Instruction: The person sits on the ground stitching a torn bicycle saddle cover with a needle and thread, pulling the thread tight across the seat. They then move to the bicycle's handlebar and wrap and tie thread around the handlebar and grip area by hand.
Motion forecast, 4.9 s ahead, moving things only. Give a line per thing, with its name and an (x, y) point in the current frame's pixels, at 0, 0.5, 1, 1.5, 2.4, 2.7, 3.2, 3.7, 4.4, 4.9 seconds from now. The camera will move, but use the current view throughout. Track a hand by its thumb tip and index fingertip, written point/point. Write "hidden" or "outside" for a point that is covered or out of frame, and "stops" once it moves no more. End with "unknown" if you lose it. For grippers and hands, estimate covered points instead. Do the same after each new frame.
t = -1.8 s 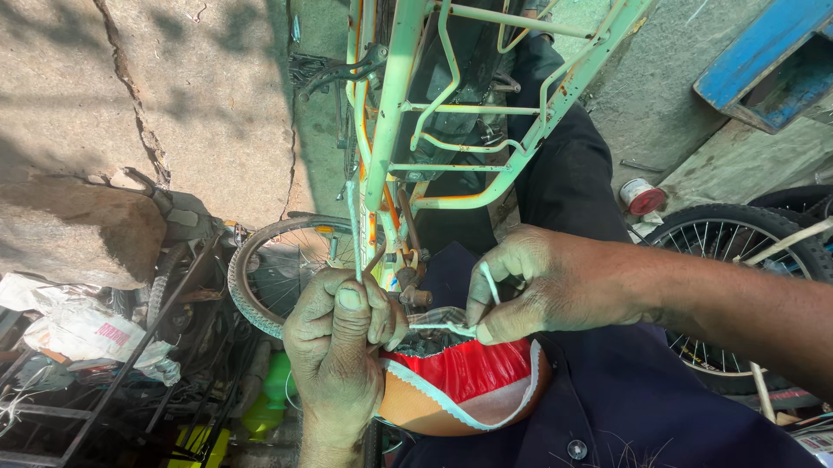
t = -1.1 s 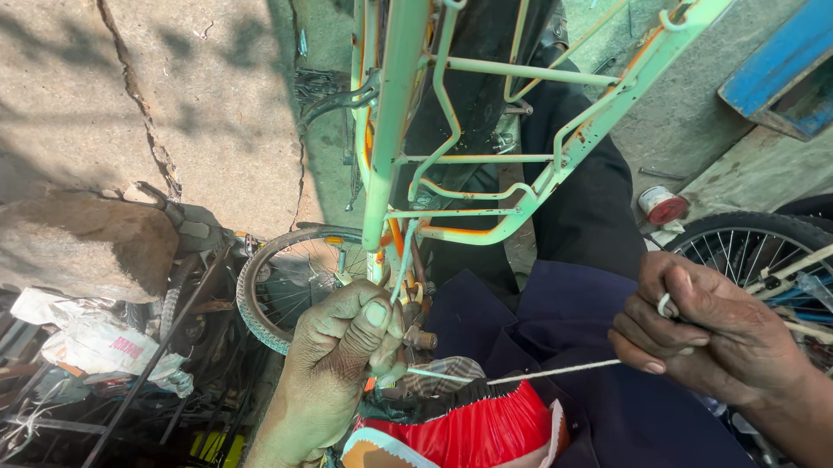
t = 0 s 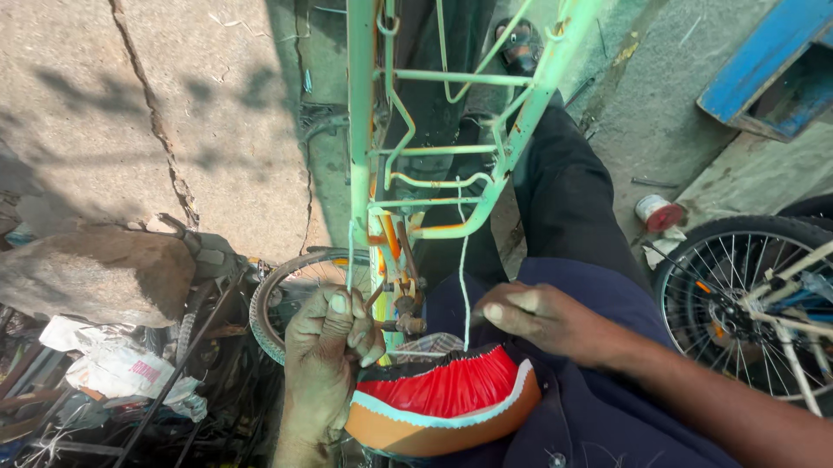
white drawstring: (466, 338) (438, 353) (428, 327) (441, 322) (450, 328) (447, 323) (467, 353) (460, 349) (429, 286) (433, 305)
orange and teal patterned saddle cover: (442, 406) (441, 412) (435, 411) (462, 407) (460, 414) (453, 415) (447, 415) (437, 404) (438, 412) (434, 412)
left hand: (340, 292)/(357, 315) (347, 291)/(362, 314) (417, 238)/(428, 260) (455, 350)/(452, 308) (434, 345)/(443, 331) (437, 347)/(448, 334) (384, 342)/(388, 340) (341, 282)/(348, 299) (443, 338)/(423, 276) (428, 312)/(421, 305)
right hand: (493, 311)/(480, 322) (481, 305)/(469, 338) (441, 348)/(443, 352) (449, 333)/(458, 358) (498, 365)/(471, 324) (479, 369)/(458, 313) (599, 372)/(642, 393) (590, 264)/(591, 304) (428, 303)/(407, 246) (474, 308)/(456, 298)

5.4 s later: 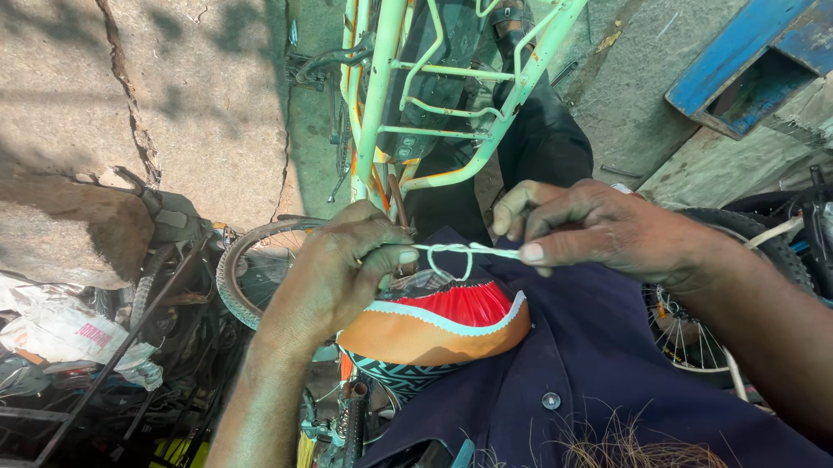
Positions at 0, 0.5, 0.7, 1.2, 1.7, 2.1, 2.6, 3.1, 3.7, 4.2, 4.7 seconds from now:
white drawstring: (450, 251) (465, 276) (471, 264) (470, 231) (470, 231) (463, 218) (484, 197) (444, 234) (443, 238) (463, 247) (492, 202)
orange and teal patterned saddle cover: (432, 334) (433, 334) (431, 334) (431, 334) (419, 324) (418, 320) (419, 325) (422, 325) (417, 324) (427, 324) (439, 301)
left hand: (402, 262)/(403, 242) (281, 233)/(289, 253) (185, 255)/(212, 269) (408, 315)/(428, 274) (365, 281)/(360, 281) (445, 229)/(454, 227) (391, 196)/(401, 212) (448, 201)/(438, 178) (435, 239)/(438, 247) (339, 193)/(372, 205) (253, 248)/(256, 215)
right hand: (540, 258)/(552, 276) (613, 186)/(602, 228) (612, 174)/(590, 207) (531, 271)/(526, 225) (491, 272)/(492, 274) (449, 245)/(454, 253) (494, 207)/(481, 231) (445, 246)/(451, 264) (461, 258)/(453, 244) (599, 184)/(586, 212) (589, 180)/(578, 184)

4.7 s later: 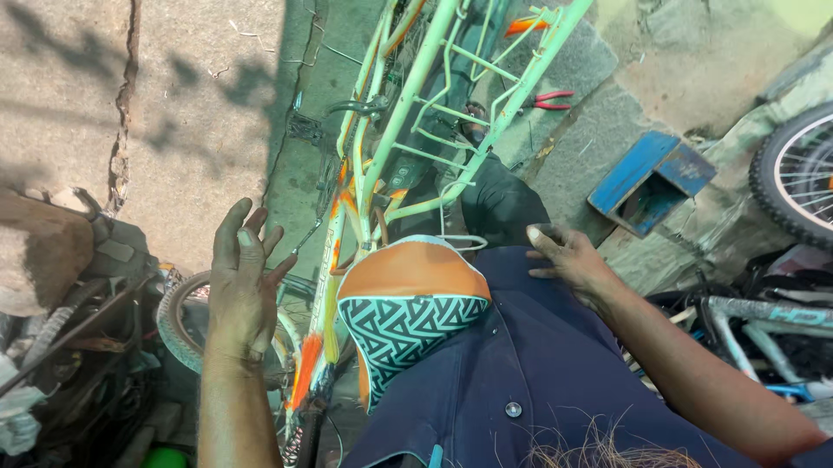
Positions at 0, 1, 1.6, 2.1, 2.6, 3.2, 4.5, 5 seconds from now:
white drawstring: (458, 239) hidden hidden hidden hidden (459, 233) (415, 180) (402, 236)
orange and teal patterned saddle cover: (410, 309) (438, 227) (466, 153) (426, 187) (467, 188) (534, 241) (495, 244) (450, 250)
mint green and orange bicycle: (351, 221) (368, 232) (375, 193) (360, 220) (376, 219) (384, 237) (361, 265) (361, 265)
left hand: (256, 235)/(260, 212) (436, 307)/(431, 300) (448, 189)/(447, 168) (444, 234)/(439, 222) (471, 222)/(470, 211) (453, 239)/(456, 228) (475, 257)/(467, 237) (406, 262)/(384, 252)
right hand: (535, 225)/(526, 231) (418, 179)/(415, 202) (459, 170)/(444, 167) (371, 223)/(371, 220) (422, 260)/(424, 256) (510, 290)/(519, 287) (404, 190)/(403, 185) (396, 215)/(389, 208)

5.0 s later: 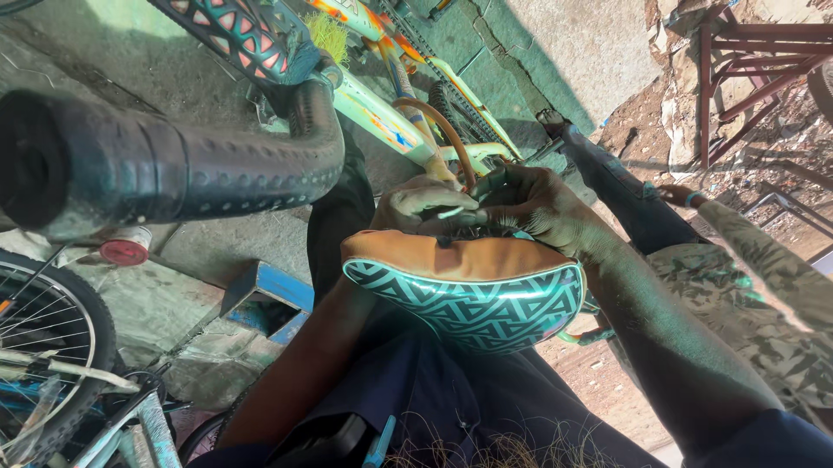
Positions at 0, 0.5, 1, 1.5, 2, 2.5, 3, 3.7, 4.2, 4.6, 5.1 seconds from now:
white drawstring: (453, 212) (446, 204) (440, 196) (448, 209) (448, 215) (459, 215) (453, 207) (489, 208) (496, 209) (465, 221) (472, 221)
left hand: (455, 234)/(466, 208) (445, 219)/(451, 201) (443, 217)/(446, 204) (445, 211)/(446, 205) (444, 192)/(449, 184) (451, 187)/(456, 185) (451, 186)/(462, 195) (432, 242)/(432, 232) (447, 272)/(438, 258) (460, 229)/(457, 212) (451, 238)/(455, 203)
right hand: (484, 217)/(479, 200) (462, 218)/(461, 201) (466, 229)/(461, 203) (468, 227)/(458, 199) (464, 222)/(458, 201) (469, 229)/(464, 217) (468, 214)/(463, 199) (508, 199)/(498, 196) (508, 197)/(509, 204) (465, 226)/(448, 202) (466, 213)/(462, 182)

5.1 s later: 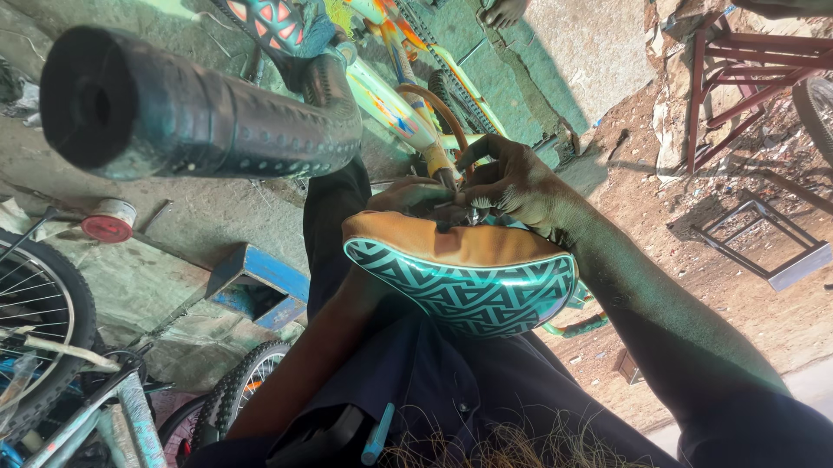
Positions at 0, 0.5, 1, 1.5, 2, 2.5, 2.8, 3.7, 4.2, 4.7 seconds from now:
orange and teal patterned saddle cover: (466, 270) (466, 270) (467, 269) (458, 258) (478, 262) (490, 275) (492, 276) (461, 291) (492, 229) (481, 245)
mint green and orange bicycle: (416, 130) (416, 130) (416, 130) (416, 130) (405, 124) (407, 134) (418, 138) (419, 202) (400, 114) (353, 69)
left hand: (448, 226)/(453, 191) (448, 210)/(460, 196) (429, 243)/(434, 227) (352, 263)/(299, 230) (432, 291)/(433, 191) (443, 292)/(436, 186) (434, 277)/(408, 180) (294, 362)/(275, 353) (97, 342)/(98, 330) outside
right hand: (462, 203)/(460, 171) (464, 202)/(453, 187) (490, 215)/(488, 213) (524, 196)/(509, 188) (446, 178)/(431, 167) (448, 180)/(428, 168) (456, 176)/(439, 155) (479, 259)/(513, 183) (548, 219)/(617, 185) (544, 249)/(586, 231)

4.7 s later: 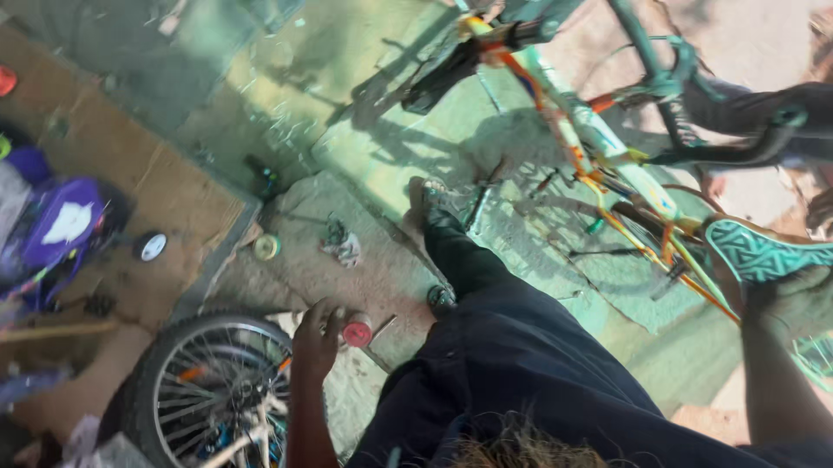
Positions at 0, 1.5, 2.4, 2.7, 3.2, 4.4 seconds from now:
orange and teal patterned saddle cover: (768, 254) (733, 242) hidden hidden hidden hidden
mint green and orange bicycle: (631, 175) (621, 148) (559, 44) (542, 46) (525, 83) (561, 108)
left hand: (335, 313)/(327, 303) outside outside outside outside (438, 72)/(460, 52)
right hand: (812, 267)/outside outside/(404, 427) (421, 10)/(412, 5) outside (368, 6)/(375, 17) (441, 263)/(444, 238)

